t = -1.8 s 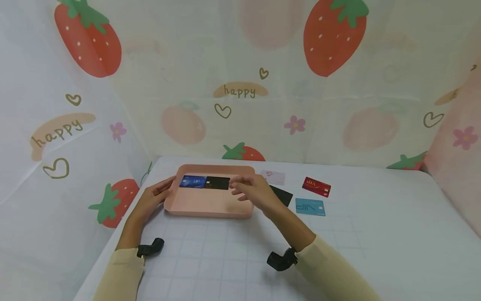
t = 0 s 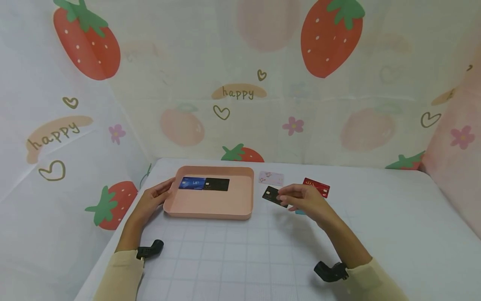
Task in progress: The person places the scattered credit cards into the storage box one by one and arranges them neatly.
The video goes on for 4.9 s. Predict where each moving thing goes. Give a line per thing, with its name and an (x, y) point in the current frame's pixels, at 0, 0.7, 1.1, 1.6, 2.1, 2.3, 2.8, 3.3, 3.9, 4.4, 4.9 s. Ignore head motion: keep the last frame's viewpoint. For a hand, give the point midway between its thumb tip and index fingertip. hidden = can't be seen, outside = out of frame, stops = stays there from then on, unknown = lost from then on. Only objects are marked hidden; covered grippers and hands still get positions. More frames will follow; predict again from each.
right hand: (274, 193) (285, 193) (295, 190) (303, 195) (308, 201) (309, 202) (309, 203) (309, 205) stops

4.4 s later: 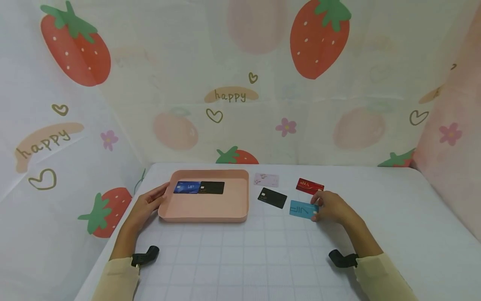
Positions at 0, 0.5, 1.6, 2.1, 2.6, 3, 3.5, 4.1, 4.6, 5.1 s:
light blue VIP card: (304, 210) (304, 210) (304, 209) (302, 205) (296, 202) (288, 198) (278, 196) (267, 193) (259, 189) (249, 187)
right hand: (304, 207) (304, 208) (303, 200) (300, 195) (295, 192) (288, 189) (281, 188) (271, 185) (262, 180) (254, 178)

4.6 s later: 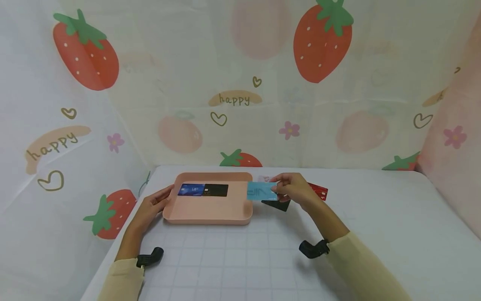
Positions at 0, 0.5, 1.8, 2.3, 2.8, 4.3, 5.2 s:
light blue VIP card: (262, 191) (253, 189) (236, 186) (230, 186) (227, 186) stops
right hand: (266, 183) (257, 180) (241, 178) (235, 178) (233, 179) (232, 180) (236, 177)

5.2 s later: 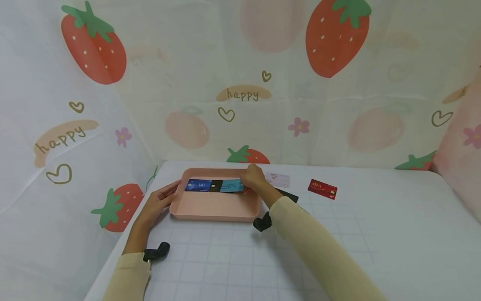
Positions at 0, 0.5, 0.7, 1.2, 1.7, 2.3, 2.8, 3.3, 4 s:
right hand: (243, 174) (242, 175) (242, 175) (241, 175) (242, 172) (249, 174) (256, 180) (268, 183) (278, 188)

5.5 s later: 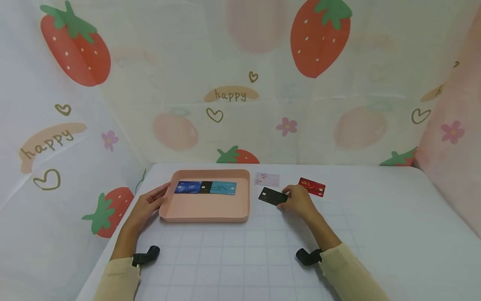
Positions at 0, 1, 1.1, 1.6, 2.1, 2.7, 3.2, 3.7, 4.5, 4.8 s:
black credit card: (274, 197) (274, 196) (274, 196) (273, 197) (272, 198) (270, 198) (269, 195) (269, 194) (262, 193) (259, 194)
right hand: (274, 196) (275, 196) (275, 196) (275, 196) (275, 193) (273, 192) (271, 190) (271, 188) (266, 186) (264, 186)

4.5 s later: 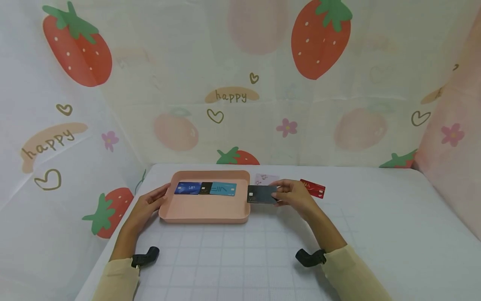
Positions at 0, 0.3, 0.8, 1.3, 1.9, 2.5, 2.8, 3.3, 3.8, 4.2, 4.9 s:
black credit card: (262, 194) (260, 195) (254, 198) (245, 201) (232, 201) (223, 202) (216, 203) (211, 204) (205, 204) (202, 204) (195, 203)
right hand: (266, 187) (264, 187) (258, 190) (249, 191) (238, 190) (228, 190) (222, 191) (216, 192) (211, 193) (207, 193) (202, 193)

